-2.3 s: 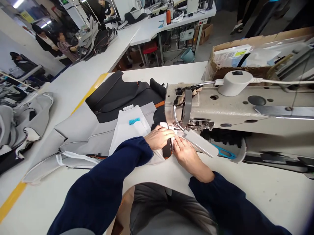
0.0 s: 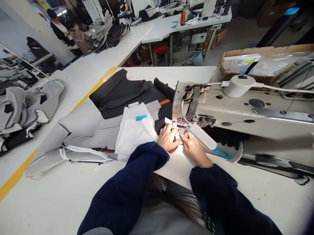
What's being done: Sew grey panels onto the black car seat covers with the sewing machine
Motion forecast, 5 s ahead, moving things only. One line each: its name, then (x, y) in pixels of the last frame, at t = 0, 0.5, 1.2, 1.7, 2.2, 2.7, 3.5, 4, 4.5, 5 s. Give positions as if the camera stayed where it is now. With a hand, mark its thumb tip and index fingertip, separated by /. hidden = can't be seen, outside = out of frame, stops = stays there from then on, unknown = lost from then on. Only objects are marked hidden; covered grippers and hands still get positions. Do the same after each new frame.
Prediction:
left hand: (179, 139)/(177, 134) (179, 139)/(178, 134) (175, 139)/(178, 133) (174, 138)/(177, 135) (174, 138)/(178, 133) (173, 134)/(177, 131) (172, 130)/(176, 130) (173, 128)/(175, 130) (174, 130)/(176, 128) (171, 129)/(171, 127)
right hand: (185, 139)/(178, 132) (182, 139)/(178, 132) (184, 139)/(177, 134) (186, 140)/(179, 135) (186, 138)/(179, 132) (183, 137)/(178, 131) (181, 136)/(178, 130) (183, 137)/(178, 131) (186, 138)/(181, 132) (186, 146)/(179, 141)

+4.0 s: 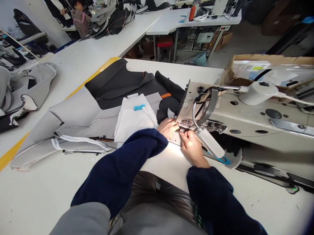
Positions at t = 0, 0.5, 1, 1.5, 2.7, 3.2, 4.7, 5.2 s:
black and grey car seat cover: (115, 108) (115, 107) (112, 108) (84, 123) (74, 150) (71, 148) (73, 146) (79, 141)
left hand: (175, 128)/(177, 130) (176, 130)/(178, 129) (173, 129)/(173, 127) (126, 148)/(133, 137) (123, 163)/(130, 153) (151, 178)/(152, 167) (159, 128)/(159, 129) (166, 132)/(171, 129)
right hand: (184, 138)/(180, 132) (188, 139)/(182, 133) (188, 148)/(181, 143) (153, 140)/(152, 131) (157, 133)/(156, 136) (160, 131)/(159, 127) (151, 152)/(149, 141) (160, 149)/(157, 142)

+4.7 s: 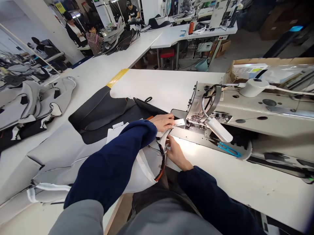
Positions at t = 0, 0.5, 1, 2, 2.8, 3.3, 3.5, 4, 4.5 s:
black and grey car seat cover: (101, 141) (103, 138) (103, 138) (104, 136) (112, 142) (113, 143) (114, 146) stops
left hand: (171, 126)/(171, 127) (177, 131)/(181, 128) (169, 137)/(166, 135) (170, 125)/(167, 123) (181, 124)/(175, 123) (182, 121)/(176, 120) (185, 123)/(180, 123) stops
right hand: (165, 148)/(163, 138) (173, 145)/(170, 139) (173, 143)/(170, 139) (172, 141)/(166, 134) (180, 138)/(176, 135) (180, 134)/(178, 134) (185, 138)/(182, 137) (189, 138)/(185, 132) (187, 138)/(185, 139)

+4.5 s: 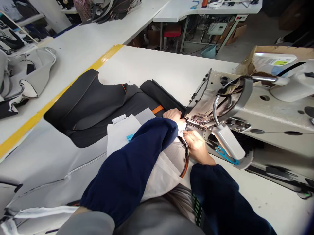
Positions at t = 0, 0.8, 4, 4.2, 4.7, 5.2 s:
black and grey car seat cover: (97, 141) (100, 141) (106, 138) (106, 139) (103, 141) (57, 149)
left hand: (184, 120)/(180, 119) (186, 116)/(181, 117) (179, 124)/(182, 125) (179, 125)/(183, 125) (173, 125)/(178, 127) (117, 114)/(121, 109)

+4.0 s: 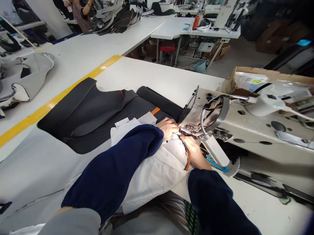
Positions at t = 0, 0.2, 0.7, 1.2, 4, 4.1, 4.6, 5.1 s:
black and grey car seat cover: (101, 145) (100, 145) (96, 148) (47, 156) (72, 166) (75, 163) (76, 162) (76, 153)
left hand: (173, 132)/(176, 132) (173, 132)/(177, 132) (167, 133)/(171, 134) (113, 121)/(117, 116) (160, 152)/(157, 151) (159, 153)/(158, 150) (156, 164)/(158, 150) (163, 158)/(162, 156)

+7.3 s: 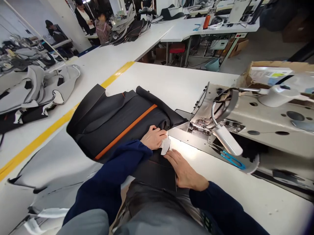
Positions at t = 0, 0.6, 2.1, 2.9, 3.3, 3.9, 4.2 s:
black and grey car seat cover: (101, 153) (122, 129) (136, 114) (134, 116) (136, 115) stops
left hand: (161, 139)/(165, 138) (178, 132)/(176, 133) (188, 132)/(189, 133) (185, 134)/(189, 134) (181, 141)/(186, 141) (189, 137)/(188, 138) (186, 137)/(188, 140)
right hand: (170, 171)/(162, 156) (179, 162)/(172, 153) (188, 145)/(184, 143) (186, 145)/(184, 146) (188, 145)/(185, 142) (192, 144)/(188, 142) (193, 143)/(187, 138)

